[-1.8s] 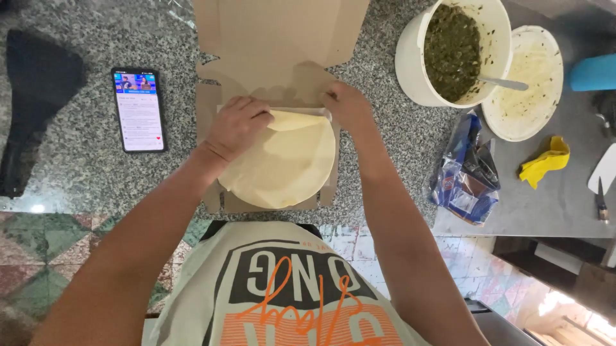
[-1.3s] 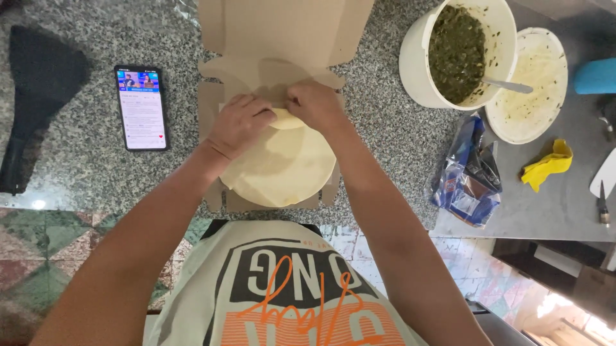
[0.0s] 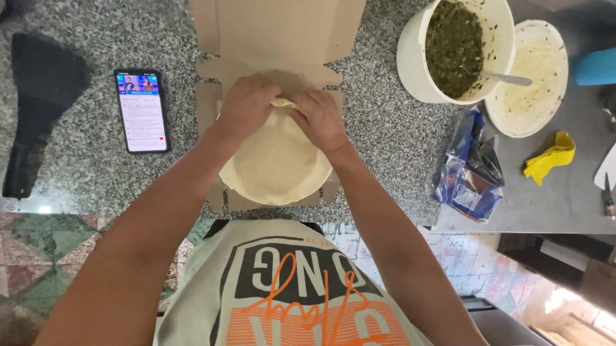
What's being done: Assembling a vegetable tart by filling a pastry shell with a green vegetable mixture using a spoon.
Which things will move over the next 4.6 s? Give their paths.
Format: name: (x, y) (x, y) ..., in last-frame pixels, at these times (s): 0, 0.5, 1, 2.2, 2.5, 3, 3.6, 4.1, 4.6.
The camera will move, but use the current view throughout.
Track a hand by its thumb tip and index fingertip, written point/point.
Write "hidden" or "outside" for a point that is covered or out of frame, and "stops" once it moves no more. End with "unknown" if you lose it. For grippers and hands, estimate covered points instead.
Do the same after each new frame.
left hand: (270, 104)/(273, 95) (273, 98)/(276, 95) (276, 103)/(276, 101) (289, 102)/(279, 101) (294, 104)/(291, 102) (295, 104)/(293, 102) (300, 106)/(296, 109) (297, 110)/(296, 112) (298, 98)/(291, 104)
right hand: (288, 110)/(288, 99) (295, 110)/(289, 104) (292, 110)/(295, 97) (308, 112)/(308, 104) (308, 113)/(309, 106) (303, 114)/(303, 113) (309, 120)/(320, 98) (324, 113)/(327, 101) (318, 111)/(327, 98)

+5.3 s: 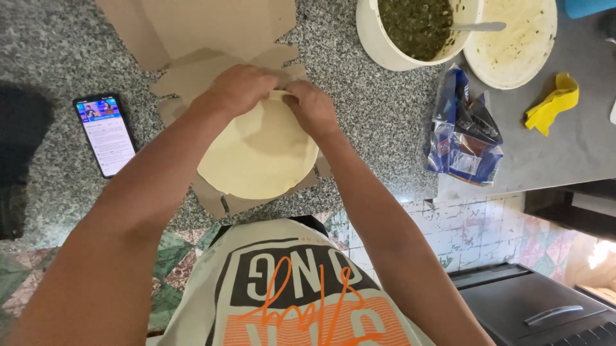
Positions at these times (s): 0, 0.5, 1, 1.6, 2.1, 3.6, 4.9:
left hand: (269, 90)/(264, 93) (243, 123)/(231, 88) (231, 92)/(230, 91) (208, 118)/(206, 107) (194, 105)/(197, 107) (220, 114)/(209, 111) (228, 97)/(224, 90)
right hand: (283, 97)/(285, 88) (285, 96)/(284, 86) (281, 100)/(273, 85) (240, 101)/(227, 92) (230, 105)/(226, 103) (225, 105)/(225, 104) (261, 87)/(257, 75)

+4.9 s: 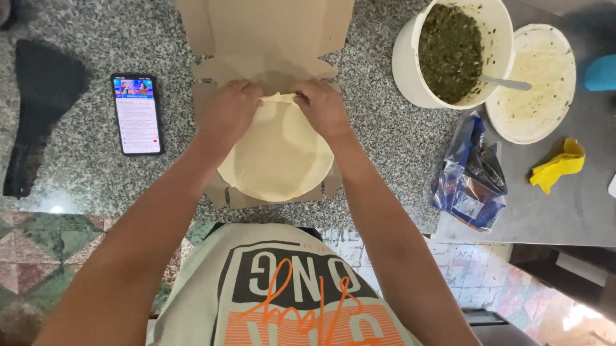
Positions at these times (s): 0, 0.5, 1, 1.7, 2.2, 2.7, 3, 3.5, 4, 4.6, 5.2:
metal spoon: (504, 83) (503, 83) (452, 94) (439, 111) (447, 113) (293, 126) (277, 142) (323, 105) (317, 88) (310, 134) (272, 140)
left hand: (259, 102)/(257, 94) (259, 104)/(254, 93) (257, 105)/(252, 89) (255, 103)/(252, 91) (255, 103)/(252, 95) (239, 101)/(243, 98) (241, 103)/(245, 101) (252, 82)/(261, 83) (291, 80)/(287, 72) (259, 108)/(251, 108) (250, 103)/(251, 104)
right hand: (293, 99)/(291, 87) (505, 82)/(522, 70) (460, 98)/(457, 94) (454, 119)/(449, 112) (462, 130)/(455, 122) (310, 151)/(308, 141) (297, 164)/(293, 155) (345, 132)/(336, 123) (339, 105)/(328, 99) (329, 157)/(323, 147) (290, 163)/(284, 154)

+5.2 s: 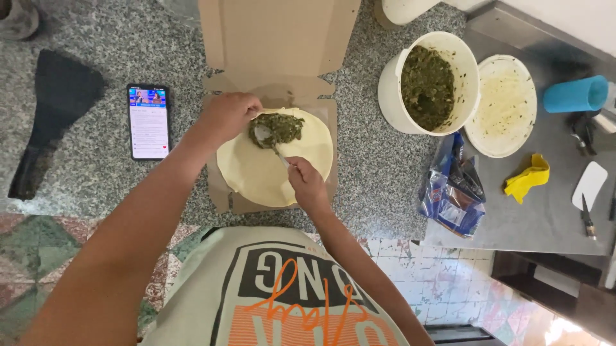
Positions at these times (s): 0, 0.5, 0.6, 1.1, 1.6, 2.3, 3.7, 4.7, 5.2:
round pastry shell: (274, 157) (274, 157) (274, 157) (276, 158) (275, 156) (288, 159) (302, 161) stops
open cardboard pizza box: (271, 83) (271, 83) (271, 83) (271, 83) (271, 83) (265, 94) (228, 109) stops
metal spoon: (273, 146) (296, 141) (297, 141) (298, 142) (434, 117) (426, 118) stops
left hand: (254, 111)/(255, 112) (259, 110)/(259, 111) (265, 108)/(262, 116) (277, 116)/(273, 120) (196, 95)/(190, 83) (206, 142)/(205, 128) (294, 115)/(300, 102) (293, 112)/(292, 106) (300, 113)/(301, 102)
right hand: (292, 167)/(285, 159) (309, 164)/(304, 156) (311, 163)/(306, 156) (314, 167)/(308, 159) (444, 141)/(440, 134) (346, 186)/(349, 174) (306, 119)/(306, 113) (302, 119)/(305, 109) (309, 117)/(312, 108)

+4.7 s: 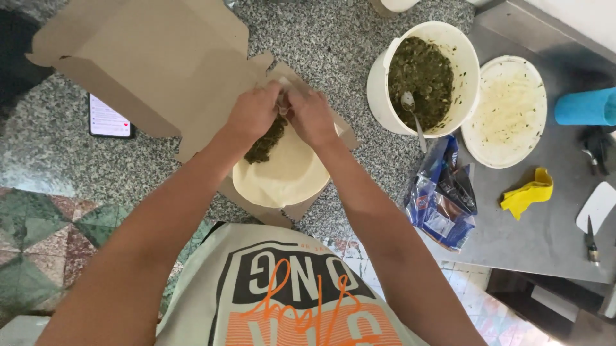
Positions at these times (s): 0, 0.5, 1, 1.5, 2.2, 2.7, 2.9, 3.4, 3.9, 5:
metal spoon: (416, 120) (416, 120) (416, 120) (416, 120) (416, 120) (416, 120) (416, 120) (416, 106) (421, 100) (304, 136)
left hand: (276, 102)/(275, 96) (281, 104)/(283, 92) (293, 100)/(298, 92) (291, 101)/(294, 92) (292, 104)/(299, 88) (282, 120)/(269, 95) (278, 100)/(264, 110) (278, 102)/(266, 113) (273, 97)/(263, 111) (280, 97)/(264, 107)
right hand: (282, 111)/(286, 100) (292, 109)/(295, 99) (296, 106)/(297, 102) (302, 113)/(302, 111) (297, 113)/(310, 101) (294, 107)/(299, 104) (293, 107)/(297, 104) (420, 115)/(436, 107) (433, 115)/(431, 107) (321, 158)/(315, 144)

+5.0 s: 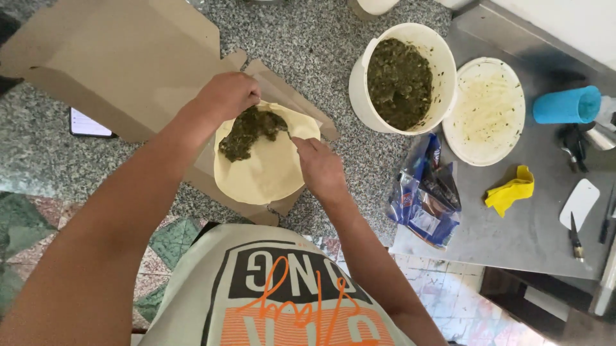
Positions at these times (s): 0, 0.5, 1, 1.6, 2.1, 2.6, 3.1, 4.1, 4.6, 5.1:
open cardboard pizza box: (180, 96) (180, 96) (180, 96) (180, 96) (180, 96) (180, 96) (180, 96) (182, 98) (178, 108) (182, 122)
metal spoon: (285, 134) (294, 137) (272, 131) (265, 137) (292, 141) (287, 136) (258, 153) (394, 128) (416, 126) (409, 120)
left hand: (258, 94)/(242, 102) (260, 95)/(243, 101) (259, 98)/(243, 102) (235, 118)/(235, 106) (232, 130)/(230, 110) (223, 132)/(224, 118) (220, 147)/(217, 131) (193, 183)/(200, 170) (206, 199)/(216, 182) (69, 133)/(65, 131)
right hand: (300, 153)/(294, 139) (307, 151)/(302, 146) (283, 149)/(279, 141) (280, 153)/(275, 144) (305, 160)/(301, 151) (301, 157)/(298, 146) (275, 171)/(271, 163) (403, 165)/(399, 150) (429, 149)/(439, 135) (307, 205)/(309, 181)

